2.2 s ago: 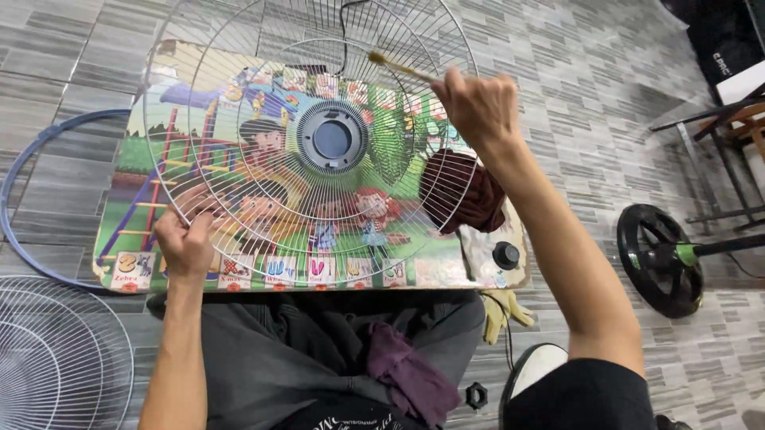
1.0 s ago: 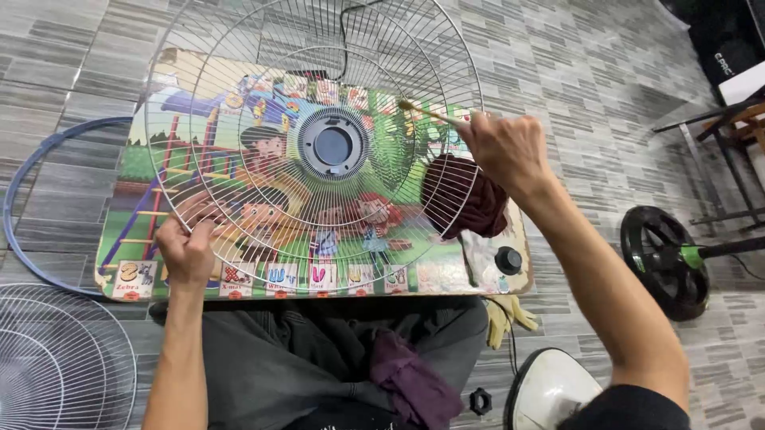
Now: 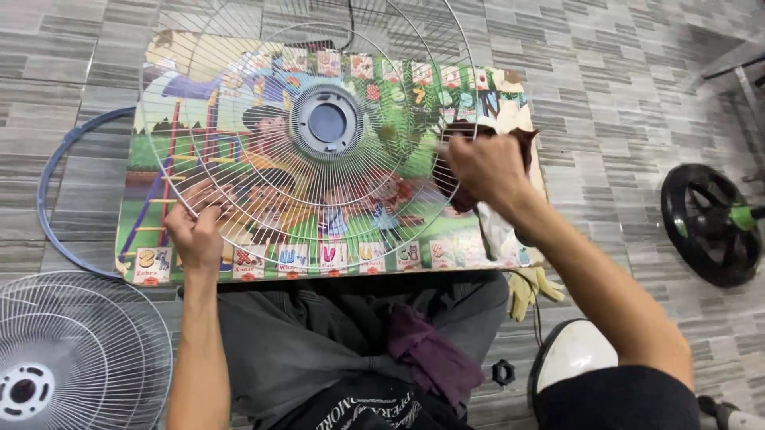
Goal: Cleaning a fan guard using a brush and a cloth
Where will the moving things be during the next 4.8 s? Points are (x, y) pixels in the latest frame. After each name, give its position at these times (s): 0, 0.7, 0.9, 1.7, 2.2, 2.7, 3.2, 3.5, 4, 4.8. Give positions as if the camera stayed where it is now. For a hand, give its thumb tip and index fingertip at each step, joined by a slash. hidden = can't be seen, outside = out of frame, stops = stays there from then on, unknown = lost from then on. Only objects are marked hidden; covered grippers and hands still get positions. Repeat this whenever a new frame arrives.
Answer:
yellow and white toothbrush: (424, 142) (415, 133) (413, 142) (396, 164) (396, 111) (396, 102) (357, 114) (365, 104) (385, 153) (407, 143)
left hand: (218, 213)/(219, 189) (215, 217)/(217, 191) (215, 217)/(215, 188) (215, 217)/(212, 189) (227, 216)/(229, 194) (228, 213)/(229, 193) (229, 215)/(232, 197) (229, 215)/(235, 197) (218, 215)/(223, 196) (215, 215)/(211, 182)
right hand: (454, 151)/(465, 150) (436, 137)/(462, 146) (434, 148)/(456, 152) (404, 185)/(421, 199) (400, 137)/(405, 149) (399, 129)/(407, 142) (372, 130)/(385, 142) (379, 128)/(395, 142) (388, 180)/(403, 190) (411, 172)/(424, 185)

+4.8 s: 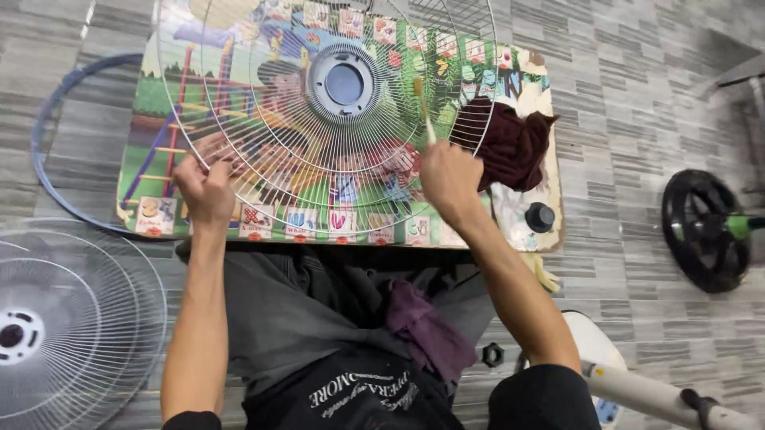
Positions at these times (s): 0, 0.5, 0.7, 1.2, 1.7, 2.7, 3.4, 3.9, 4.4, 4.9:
white wire fan guard with blue hub: (343, 82) (339, 83) (339, 86) (339, 78) (341, 79) (339, 78) (335, 72) (353, 69) (340, 65) (348, 74)
yellow and white toothbrush: (427, 117) (414, 37) (441, 126) (439, 139) (443, 129) (437, 146) (378, 198) (313, 183) (287, 154) (250, 64)
left hand: (226, 170)/(225, 136) (226, 170)/(226, 137) (221, 170)/(221, 137) (219, 167)/(221, 135) (221, 170)/(222, 136) (216, 171)/(219, 136) (214, 168)/(211, 131) (233, 166)/(237, 133) (224, 174)/(217, 143) (222, 175)/(228, 162)
right hand: (427, 146)/(438, 162) (426, 69)/(436, 85) (446, 155)/(460, 169) (452, 164)/(469, 172) (457, 152)/(473, 151) (465, 171)/(469, 166) (390, 219)/(405, 223) (325, 212)/(343, 222) (298, 189)/(316, 193) (256, 101)/(280, 114)

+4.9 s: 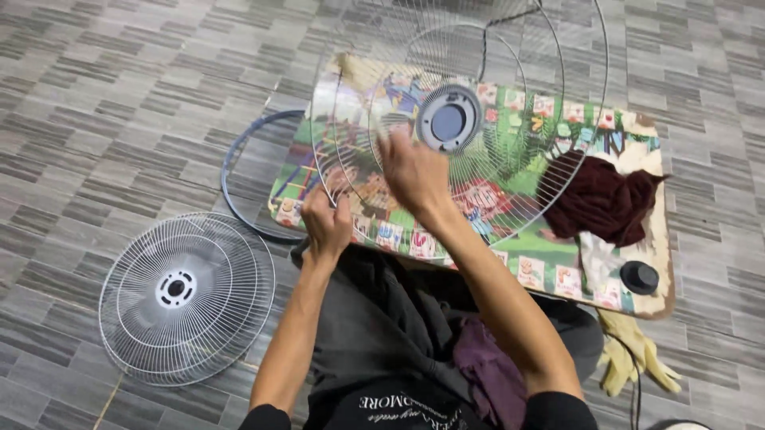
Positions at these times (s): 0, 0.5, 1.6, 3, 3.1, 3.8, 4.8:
white wire fan guard with blue hub: (448, 119) (454, 114) (466, 110) (449, 118) (449, 120) (441, 115) (430, 122)
yellow and white toothbrush: (375, 115) (381, 75) (443, 53) (480, 63) (482, 62) (444, 61) (370, 138)
right hand: (375, 140)/(391, 152) (388, 108)/(400, 124) (436, 87)/(451, 94) (471, 95)/(471, 107) (467, 86)/(466, 107) (433, 90)/(439, 107) (384, 165)/(399, 168)

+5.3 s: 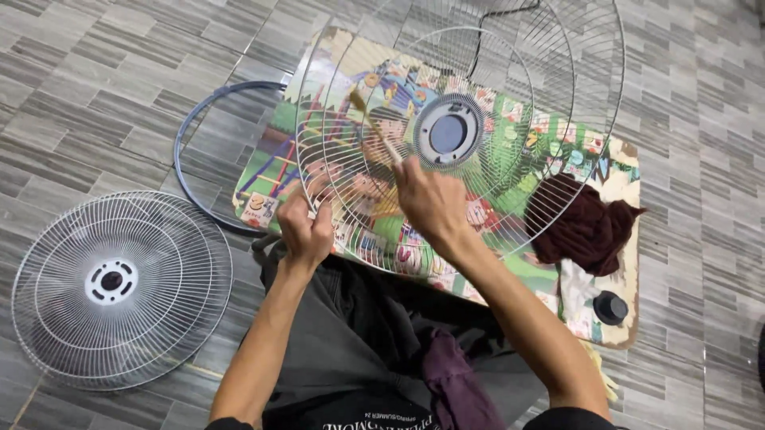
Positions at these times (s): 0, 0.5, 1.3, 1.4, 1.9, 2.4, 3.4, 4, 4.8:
yellow and white toothbrush: (382, 136) (370, 140) (484, 263) (531, 234) (442, 262) (552, 212) (543, 212) (528, 223) (508, 255)
left hand: (329, 199)/(335, 195) (337, 192)/(343, 187) (339, 190)/(345, 182) (337, 197)/(346, 172) (338, 200)/(348, 168) (332, 192)/(343, 169) (322, 175)/(336, 148) (319, 176)/(329, 147) (315, 177)/(324, 149)
right hand: (390, 166)/(408, 177) (365, 167)/(380, 185) (504, 284)/(520, 295) (543, 259)/(559, 282) (458, 285)/(474, 300) (565, 229)/(575, 257) (559, 227)/(576, 251) (540, 240)/(554, 261) (526, 258)/(540, 280)

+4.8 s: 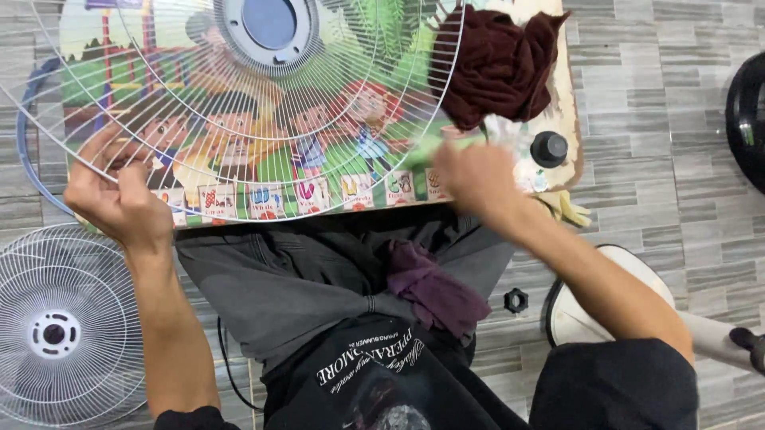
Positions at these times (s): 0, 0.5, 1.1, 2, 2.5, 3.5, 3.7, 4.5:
white wire fan guard with blue hub: (268, 23) (258, 20) (289, 19) (293, 19) (292, 26) (277, 17) (272, 14) (280, 16)
yellow and white toothbrush: (418, 155) (433, 73) outside outside outside (438, 62) (424, 95) outside
left hand: (131, 166)/(120, 126) (133, 172)/(117, 127) (131, 154)/(121, 108) (136, 153)/(126, 113) (137, 160)/(131, 118) (135, 159)/(123, 119) (133, 159)/(116, 116) (133, 160)/(116, 117)
right hand: (436, 151)/(458, 169) (448, 92)/(474, 104) outside outside/(511, 4) outside/(491, 9) (465, 77)/(486, 87) (453, 104)/(472, 118) outside/(541, 28)

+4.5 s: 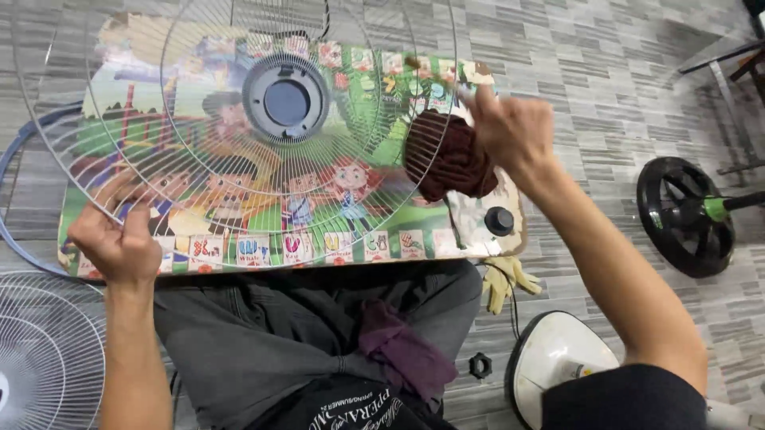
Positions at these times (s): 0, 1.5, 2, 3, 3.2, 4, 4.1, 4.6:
white wire fan guard with blue hub: (286, 99) (306, 105) (303, 115) (254, 109) (249, 109) (258, 103) (256, 101) (247, 99)
yellow and white toothbrush: (448, 85) (454, 108) (432, 116) (287, 23) (243, 22) (321, 28) (332, 37) (336, 73)
left hand: (138, 211)/(130, 173) (147, 192)/(148, 159) (157, 199)/(156, 174) (159, 247)/(145, 221) (169, 251)/(158, 228) (162, 253)/(154, 227) (162, 256)/(154, 228) (154, 252)/(146, 235)
right hand: (467, 92)/(493, 117) (475, 120)/(501, 125) (453, 133)/(470, 139) (297, 55)/(294, 81) (258, 61)/(271, 82) (319, 67)/(317, 90) (330, 70)/(322, 81) (328, 101)/(314, 114)

